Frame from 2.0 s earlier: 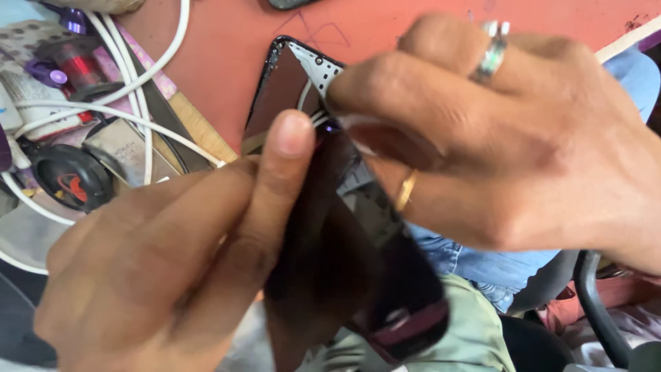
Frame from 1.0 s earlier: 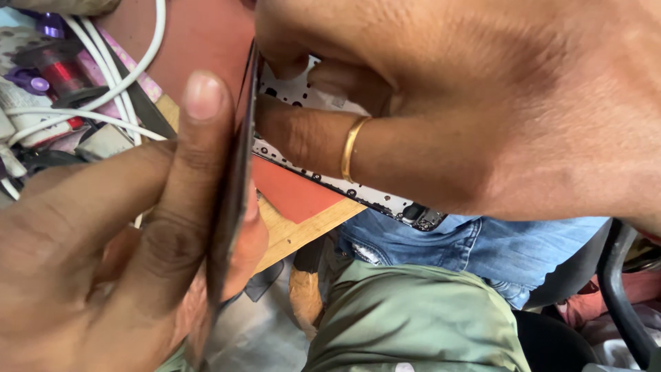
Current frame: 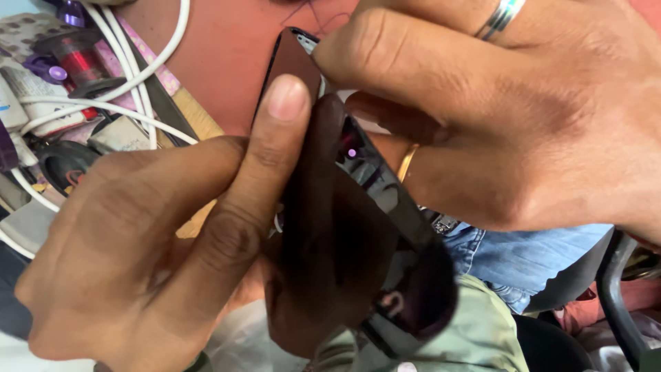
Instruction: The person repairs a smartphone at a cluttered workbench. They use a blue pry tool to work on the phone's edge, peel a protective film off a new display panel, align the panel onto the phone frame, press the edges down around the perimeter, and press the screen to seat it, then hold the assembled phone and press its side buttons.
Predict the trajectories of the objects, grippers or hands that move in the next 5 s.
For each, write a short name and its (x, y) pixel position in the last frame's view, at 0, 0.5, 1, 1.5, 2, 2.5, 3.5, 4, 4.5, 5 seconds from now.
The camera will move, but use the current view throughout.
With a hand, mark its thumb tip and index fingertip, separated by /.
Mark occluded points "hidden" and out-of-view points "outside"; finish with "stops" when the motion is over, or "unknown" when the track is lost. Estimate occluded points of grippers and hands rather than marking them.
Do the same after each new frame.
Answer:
black glass display panel: (346, 222) (350, 221) (270, 215) (294, 215) (256, 197) (265, 208) (360, 230) (361, 224) stops
left hand: (281, 194)/(275, 113) (280, 224)/(294, 129) (248, 187)/(243, 130) (254, 140)/(252, 84) (260, 137)/(246, 63) (275, 120)/(260, 75) (314, 206)/(273, 75) (335, 211)/(273, 75) (336, 193)/(275, 68) (345, 197)/(275, 77)
right hand: (377, 114)/(383, 111) (388, 128)/(378, 117) (438, 152)/(376, 78) (434, 239)/(424, 115) (436, 216)/(431, 127) (438, 218)/(439, 129) (392, 145)/(406, 115) (429, 178)/(406, 146) (438, 198)/(438, 167) (430, 187)/(404, 148)

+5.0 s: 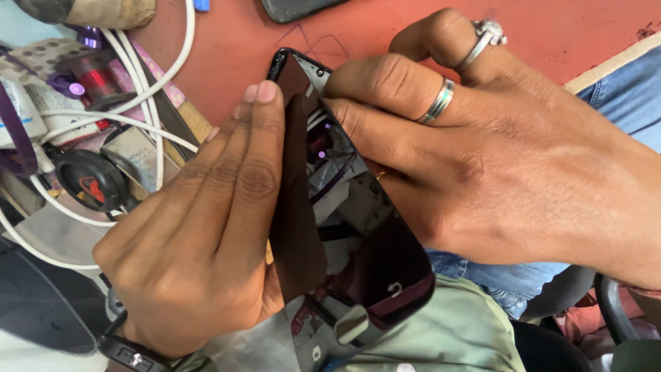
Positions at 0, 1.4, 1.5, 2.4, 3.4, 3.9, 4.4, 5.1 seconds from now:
black glass display panel: (338, 219) (342, 220) (344, 220) (337, 226) (323, 224) (335, 228) (346, 225) (350, 227)
left hand: (324, 195)/(263, 90) (279, 188)/(276, 87) (282, 186)/(276, 92) (304, 199)/(275, 94) (267, 165)/(262, 107) (274, 148)/(271, 96) (261, 146)/(275, 100) (256, 136)/(276, 99)
right hand: (407, 188)/(382, 152) (413, 181)/(389, 147) (411, 180)/(383, 146) (400, 173)/(389, 147) (393, 184)/(361, 148) (396, 189)/(380, 158) (400, 186)/(381, 152) (378, 173)/(418, 165)

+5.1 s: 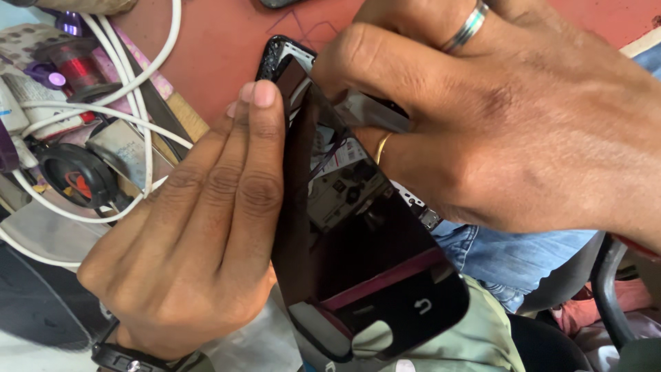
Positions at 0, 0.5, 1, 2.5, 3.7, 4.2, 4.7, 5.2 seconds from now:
black glass display panel: (346, 222) (347, 224) (343, 221) (349, 191) (350, 195) (332, 196) (346, 205) (348, 202)
small dark connector cover: hidden hidden hidden outside hidden outside (453, 60) (448, 72)
left hand: (246, 126)/(267, 86) (236, 151)/(264, 87) (232, 157)/(262, 94) (273, 183)/(242, 79) (256, 183)/(248, 70) (252, 161)/(257, 67) (239, 194)/(252, 76) (243, 183)/(256, 76)
right hand: (376, 165)/(418, 157) (385, 158)/(386, 120) (392, 208)/(403, 147) outside outside outside (471, 72)/(476, 44) (479, 86)/(476, 34)

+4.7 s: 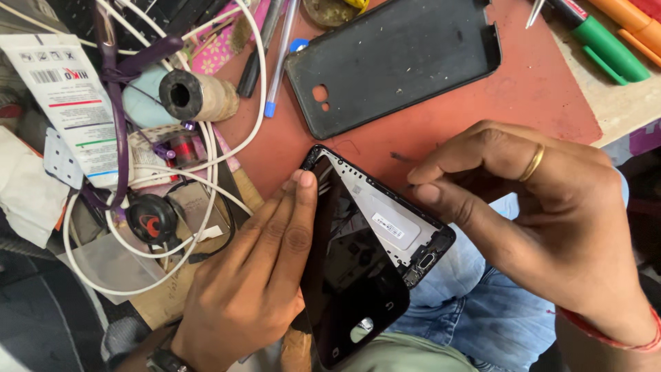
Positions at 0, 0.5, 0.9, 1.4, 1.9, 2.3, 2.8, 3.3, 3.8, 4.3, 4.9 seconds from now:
black glass display panel: (346, 263) (347, 262) (351, 260) (349, 259) (352, 264) (342, 243) (334, 249) (335, 254) (340, 247) stops
left hand: (271, 248)/(298, 176) (275, 241)/(300, 177) (278, 254)/(299, 177) (281, 250)/(298, 176) (273, 239)/(293, 175) (284, 253)/(296, 167) (272, 243)/(289, 160) (278, 245)/(289, 163) (280, 250)/(287, 163) (281, 242)/(284, 161) (281, 244)/(284, 161)
right hand: (427, 189)/(428, 175) (431, 197)/(428, 169) (434, 199)/(426, 172) (433, 194)/(421, 169) (444, 194)/(437, 176) (406, 195)/(393, 175) (376, 231)/(373, 207) (367, 218)/(371, 198) (412, 244)/(396, 209) (424, 287)/(428, 253) (420, 232)/(388, 178)

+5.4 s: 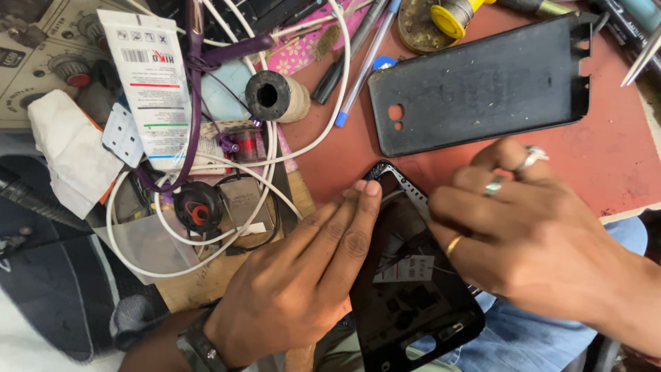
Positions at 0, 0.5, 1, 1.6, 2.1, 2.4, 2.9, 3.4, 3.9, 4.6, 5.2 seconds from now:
right hand: (461, 256)/(445, 230) (465, 246)/(470, 239) (468, 252)/(467, 242) (472, 250)/(467, 237) (472, 246)/(466, 231) (472, 256)/(454, 225) (466, 253)/(447, 229) (469, 255)/(449, 233) (464, 260)/(462, 244) (461, 270)/(460, 246) (444, 276)/(400, 226)

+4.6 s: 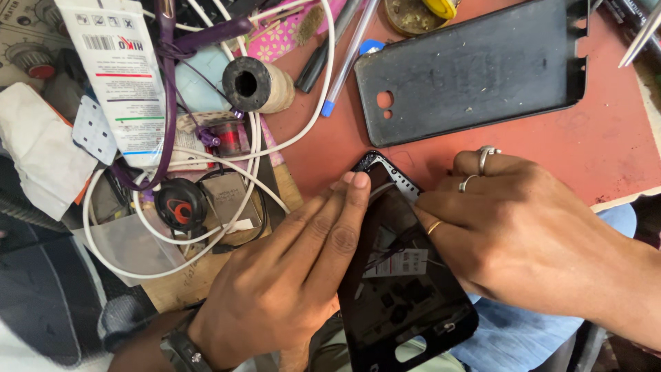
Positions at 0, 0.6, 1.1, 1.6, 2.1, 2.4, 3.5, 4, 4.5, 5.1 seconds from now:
left hand: (331, 263)/(355, 177) (329, 264)/(355, 179) (326, 271)/(353, 182) (324, 269)/(351, 181) (319, 258)/(354, 181) (319, 265)/(353, 181) (322, 268)/(353, 181) (320, 265)/(352, 182) stops
right hand: (453, 260)/(453, 236) (437, 267)/(391, 218) (464, 309)/(414, 205) (451, 283)/(411, 212) (442, 242)/(453, 229) (429, 244)/(431, 224) (430, 277)/(433, 248) (425, 271)/(417, 237) (442, 255)/(444, 231) (433, 272)/(420, 217)

